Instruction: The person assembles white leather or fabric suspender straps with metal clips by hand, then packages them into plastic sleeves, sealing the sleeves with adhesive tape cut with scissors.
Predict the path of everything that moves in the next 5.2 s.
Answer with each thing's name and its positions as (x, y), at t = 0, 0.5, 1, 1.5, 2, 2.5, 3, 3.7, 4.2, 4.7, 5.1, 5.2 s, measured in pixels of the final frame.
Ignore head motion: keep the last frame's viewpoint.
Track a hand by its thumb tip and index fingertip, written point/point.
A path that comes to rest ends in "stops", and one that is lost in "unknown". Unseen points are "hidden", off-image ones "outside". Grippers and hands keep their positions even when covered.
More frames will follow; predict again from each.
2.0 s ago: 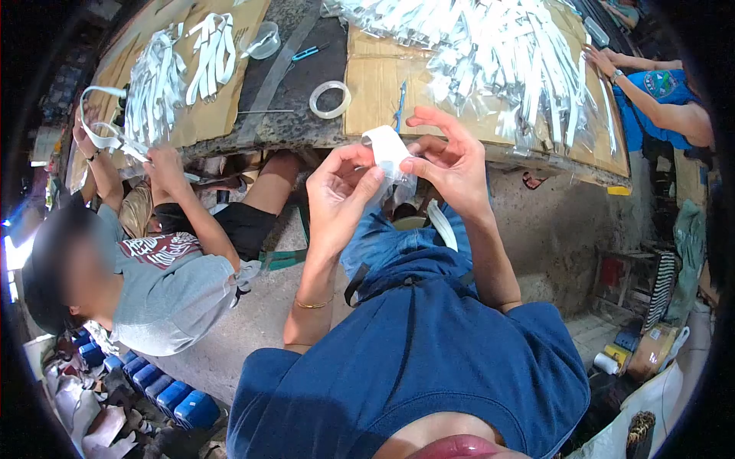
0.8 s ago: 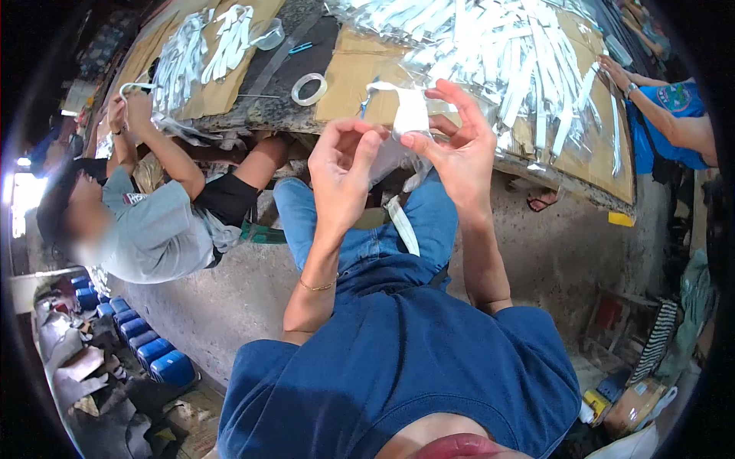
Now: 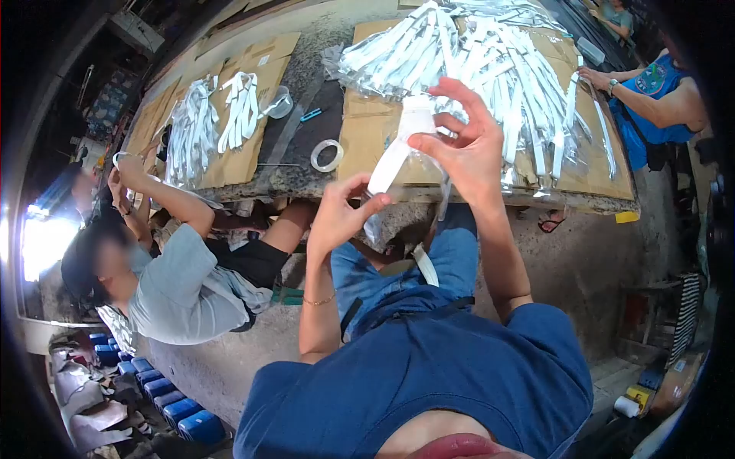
white suspender strap in clear plastic sleeve: (407, 140) (345, 120) (346, 114) (359, 108) (364, 107) (351, 101) (341, 100) (329, 99) (327, 101) (349, 106) (358, 110) (364, 110)
left hand: (390, 200)/(382, 190) (317, 173)/(305, 173) (348, 148)/(327, 139) (374, 134)/(356, 129) (362, 130)/(355, 125) (362, 123)/(352, 122) (352, 113)/(313, 129) (339, 110)/(311, 135) (329, 114)/(299, 143) (343, 110)/(330, 94) (344, 122)/(346, 120) (350, 126)/(349, 121)
right hand: (414, 140)/(438, 81) (342, 122)/(364, 47) (338, 127)/(359, 47) (361, 112)/(378, 49) (415, 77)/(422, 50) (370, 111)/(368, 93) (356, 111)/(359, 103) (344, 104)/(344, 101) (346, 88)/(364, 65) (350, 107)/(357, 104) (352, 123)/(357, 118) (359, 125)/(364, 119)

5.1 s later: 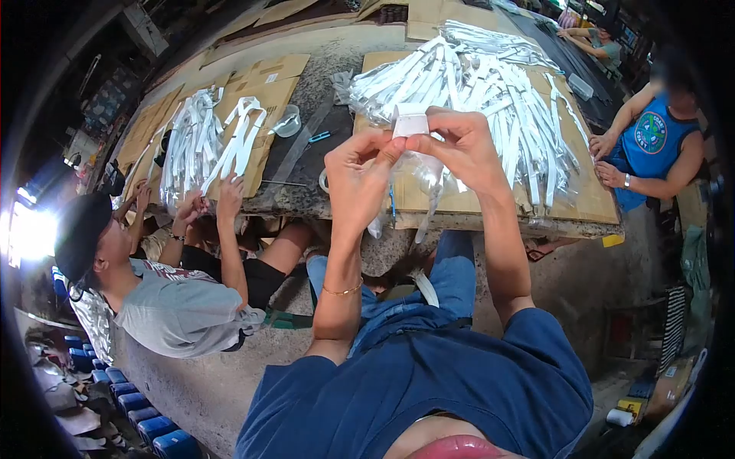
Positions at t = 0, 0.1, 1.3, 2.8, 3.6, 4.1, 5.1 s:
white suspender strap in clear plastic sleeve: (411, 132) (414, 133) (451, 201) (476, 240) (565, 217) (430, 96) (386, 139)
small blue scissors: (393, 201) (393, 201) (393, 201) (393, 201) (393, 201) (393, 201) (390, 183)
left hand: (398, 141)/(396, 140) (401, 146)/(397, 142) (421, 263)/(419, 253) (471, 253)/(466, 238) (457, 314)/(457, 310) (371, 239)/(368, 222) (348, 229)/(346, 227)
right hand: (407, 143)/(409, 139) (411, 146)/(413, 141) (456, 208)/(445, 194) (498, 262)/(503, 247) (611, 209)/(604, 183) (450, 50)/(448, 54) (393, 198)/(403, 199)

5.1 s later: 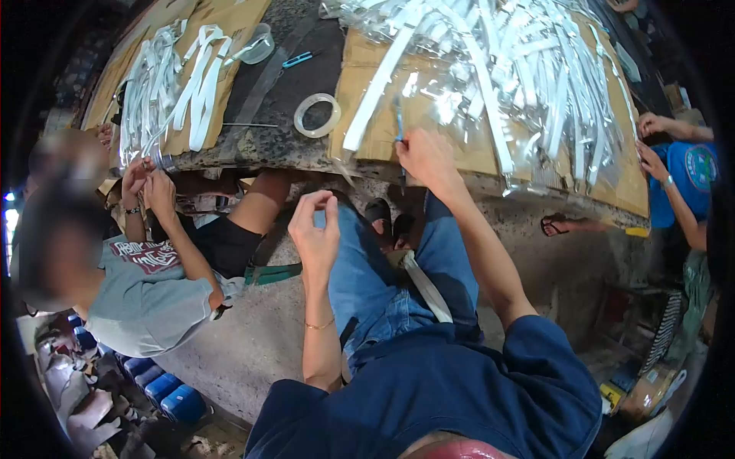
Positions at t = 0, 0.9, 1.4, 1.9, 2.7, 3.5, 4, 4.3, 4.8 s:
roll of clear tape: (317, 115) (317, 115) (317, 115) (317, 115) (317, 115) (317, 115) (315, 111) (307, 103) (327, 194)
small blue scissors: (400, 135) (439, 243) (414, 216) (394, 196) hidden hidden hidden hidden hidden
left hand: (332, 199)/(329, 195) (421, 250)/(415, 242) (418, 219)/(408, 224) (390, 194)/(381, 197) (426, 198)/(418, 194) (350, 173)/(344, 161) (336, 116)/(323, 97) (324, 113)/(319, 99) (355, 214)/(359, 194)
right hand: (399, 146)/(413, 148) (415, 222)/(427, 218) (414, 223)/(420, 218) (427, 212)/(428, 207) (446, 200)/(448, 197) (437, 213)/(438, 210) (350, 90)/(340, 81) (346, 94)/(340, 92) (385, 189)/(381, 187)

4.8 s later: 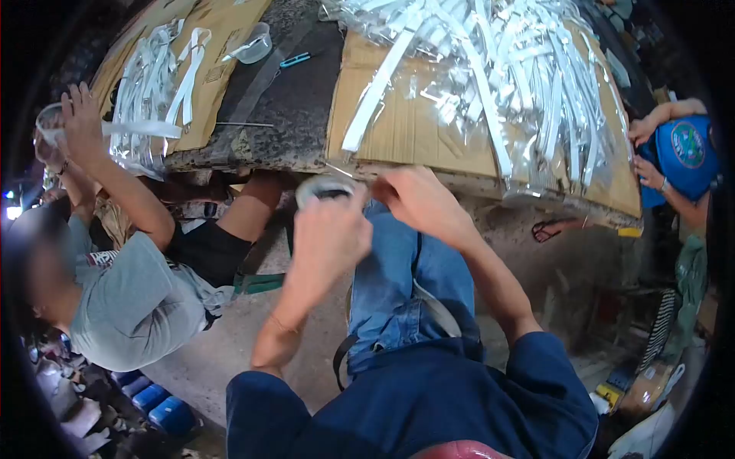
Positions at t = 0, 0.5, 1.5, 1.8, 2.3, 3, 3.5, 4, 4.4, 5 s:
white suspender strap in clear plastic sleeve: (399, 49) (399, 49) (399, 49) (399, 49) (399, 49) (399, 49) (399, 49) (399, 49) (376, 90) (400, 50)
roll of clear tape: (327, 193) (388, 223) (399, 196) hidden hidden hidden hidden (300, 80) (322, 83) (321, 85)
left hand: (358, 214)/(362, 193) (416, 233)/(397, 233) (424, 202)/(418, 200) (423, 204)/(418, 204) (413, 202)/(407, 201) (402, 216)/(406, 208) (361, 129)/(351, 114) (340, 82)/(327, 75) (342, 81)/(327, 69) (333, 87)/(326, 80)
right hand: (389, 188)/(383, 187) (427, 231)/(427, 226) (432, 202)/(431, 201) (434, 205)/(433, 203) (434, 206)/(435, 204) (414, 211)/(429, 181) (380, 132)/(405, 93) (349, 77)/(370, 48) (363, 64)/(373, 35) (353, 82)/(359, 51)

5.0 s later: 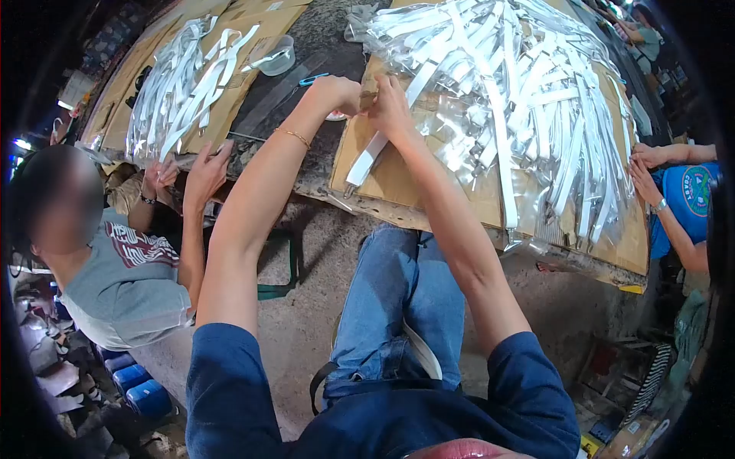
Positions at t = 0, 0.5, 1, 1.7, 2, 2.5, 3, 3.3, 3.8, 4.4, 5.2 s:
white suspender strap in clear plastic sleeve: (418, 84) (421, 82) (413, 92) (413, 92) (413, 92) (413, 92) (405, 105) (405, 102) (401, 103) (390, 127) (400, 103)
roll of clear tape: (335, 111) (307, 99) (312, 113) (319, 135) stops
left hand: (347, 115)/(342, 106) (341, 114)/(337, 103) (333, 132)/(336, 116) (340, 214)/(331, 198) (350, 234)/(349, 224) (337, 190)/(351, 177) (374, 147)/(368, 143) (371, 144)/(363, 132) (360, 172)/(369, 161) (361, 174)/(372, 162) (389, 160)/(386, 144)
right hand: (368, 112)/(377, 79) (364, 111)/(378, 80) (364, 112)/(374, 83) (482, 178)/(478, 172) (473, 188)/(470, 181) (478, 182)/(478, 173) (426, 145)/(426, 138) (388, 141)/(386, 127) (398, 121)/(393, 116) (388, 127)/(385, 125) (390, 127)/(402, 89)

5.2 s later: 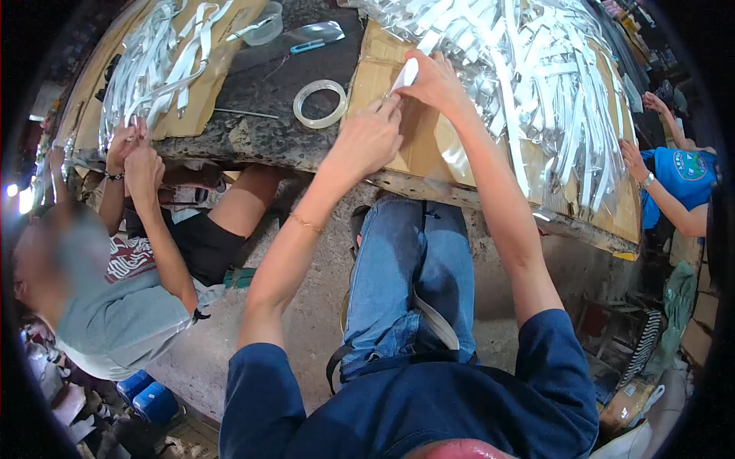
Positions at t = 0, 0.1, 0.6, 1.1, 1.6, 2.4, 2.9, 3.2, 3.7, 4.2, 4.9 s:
white suspender strap in clear plastic sleeve: (410, 69) (414, 65) (439, 50) (417, 128) (417, 128) (417, 128) (417, 128) (417, 128) (417, 128) (427, 50) (475, 74)
roll of clear tape: (319, 103) (319, 103) (333, 88) (306, 85) (393, 280) (383, 241) (376, 217) (396, 247) (335, 140) (357, 124) (388, 102)
left hand: (402, 130)/(398, 112) (407, 140)/(399, 118) (369, 85)/(353, 72) (346, 96)/(325, 104) (426, 293)/(411, 289) (432, 220)/(425, 209) (419, 217)/(409, 214) (417, 242)/(418, 240) (357, 144)/(344, 119) (353, 99)/(357, 90) (462, 199)/(457, 187)
right hand: (396, 95)/(408, 55) (399, 95)/(411, 56) (398, 79)/(394, 64) (370, 82)/(360, 79) (439, 291)/(439, 288) (442, 220)/(439, 222) (447, 227)/(450, 225) (444, 246)/(455, 214) (399, 119)/(413, 91) (387, 61)/(388, 45) (507, 190)/(502, 180)

